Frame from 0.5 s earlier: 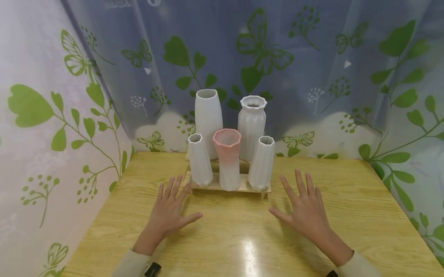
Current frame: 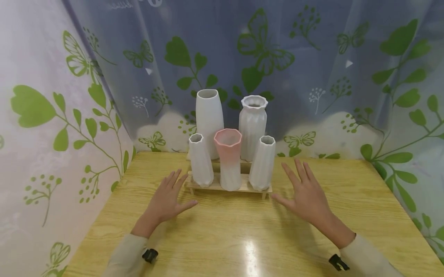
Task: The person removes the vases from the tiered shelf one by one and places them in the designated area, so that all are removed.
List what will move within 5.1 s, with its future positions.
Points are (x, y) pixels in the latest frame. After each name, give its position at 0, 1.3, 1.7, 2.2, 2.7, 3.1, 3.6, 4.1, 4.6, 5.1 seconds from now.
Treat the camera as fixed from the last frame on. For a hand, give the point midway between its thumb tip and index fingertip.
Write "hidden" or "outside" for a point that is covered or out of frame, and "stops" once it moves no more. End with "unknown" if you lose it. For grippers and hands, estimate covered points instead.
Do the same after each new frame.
small white faceted vase: (262, 164) (262, 164) (264, 165) (270, 164) (289, 163) (304, 160) (318, 158) (329, 156) (339, 156) (352, 157)
left hand: (194, 185) (197, 176) stops
right hand: (275, 177) (261, 161) (262, 162) (268, 162) (287, 159) (301, 158) (313, 155) (323, 153) (333, 152) (344, 154)

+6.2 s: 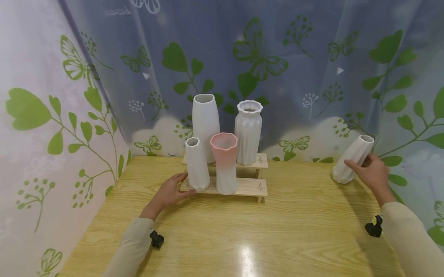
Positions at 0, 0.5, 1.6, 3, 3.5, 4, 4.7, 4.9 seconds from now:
right hand: (346, 158) (351, 159) (320, 159) (271, 158) (256, 160) (244, 160) (231, 162) (227, 162)

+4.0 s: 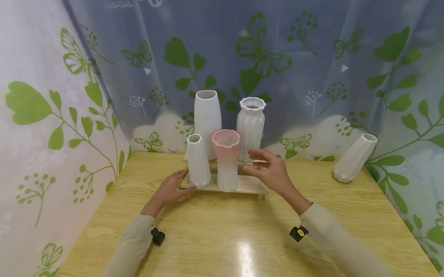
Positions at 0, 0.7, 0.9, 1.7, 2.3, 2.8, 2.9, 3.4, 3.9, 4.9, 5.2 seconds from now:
pink and white flared vase: (227, 161) (227, 161) (227, 160) (227, 160) (228, 162) (239, 163) (242, 164) (257, 164) (274, 162) (301, 155) (306, 154)
right hand: (245, 158) (233, 159) (229, 159) (225, 159) (227, 160) (237, 163) (240, 163) (254, 164) (271, 162) (295, 154) (298, 152)

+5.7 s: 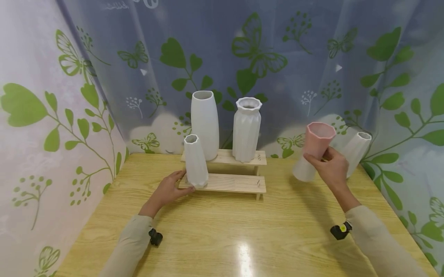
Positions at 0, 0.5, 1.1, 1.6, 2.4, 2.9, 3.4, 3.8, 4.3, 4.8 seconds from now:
pink and white flared vase: (312, 152) (318, 151) (323, 151) stops
right hand: (305, 150) (311, 148) (315, 148) (314, 147) (317, 149) (319, 150) (322, 153) (320, 157) (308, 156) (294, 153)

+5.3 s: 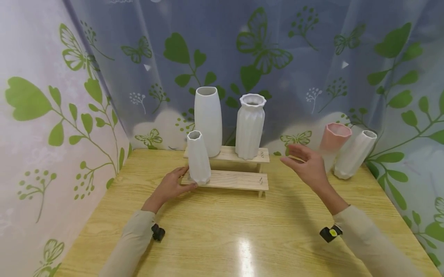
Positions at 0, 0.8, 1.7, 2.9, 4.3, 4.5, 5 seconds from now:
right hand: (281, 150) (254, 154) (231, 157) (208, 158) (199, 156) stops

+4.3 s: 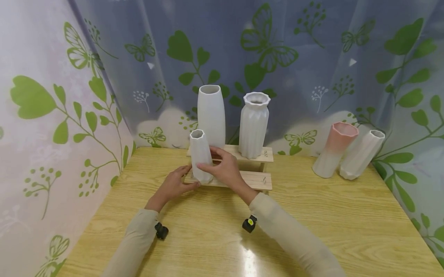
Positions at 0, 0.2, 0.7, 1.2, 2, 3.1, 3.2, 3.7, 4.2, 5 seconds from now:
small white faceted vase: (202, 157) (202, 158) (202, 158) (206, 157) (216, 158) (233, 159) (236, 159) (249, 158) (262, 157) (288, 155)
right hand: (202, 155) (202, 155) (203, 155) (207, 154) (217, 156) (236, 159) (238, 159) (250, 157) (263, 156) (287, 154)

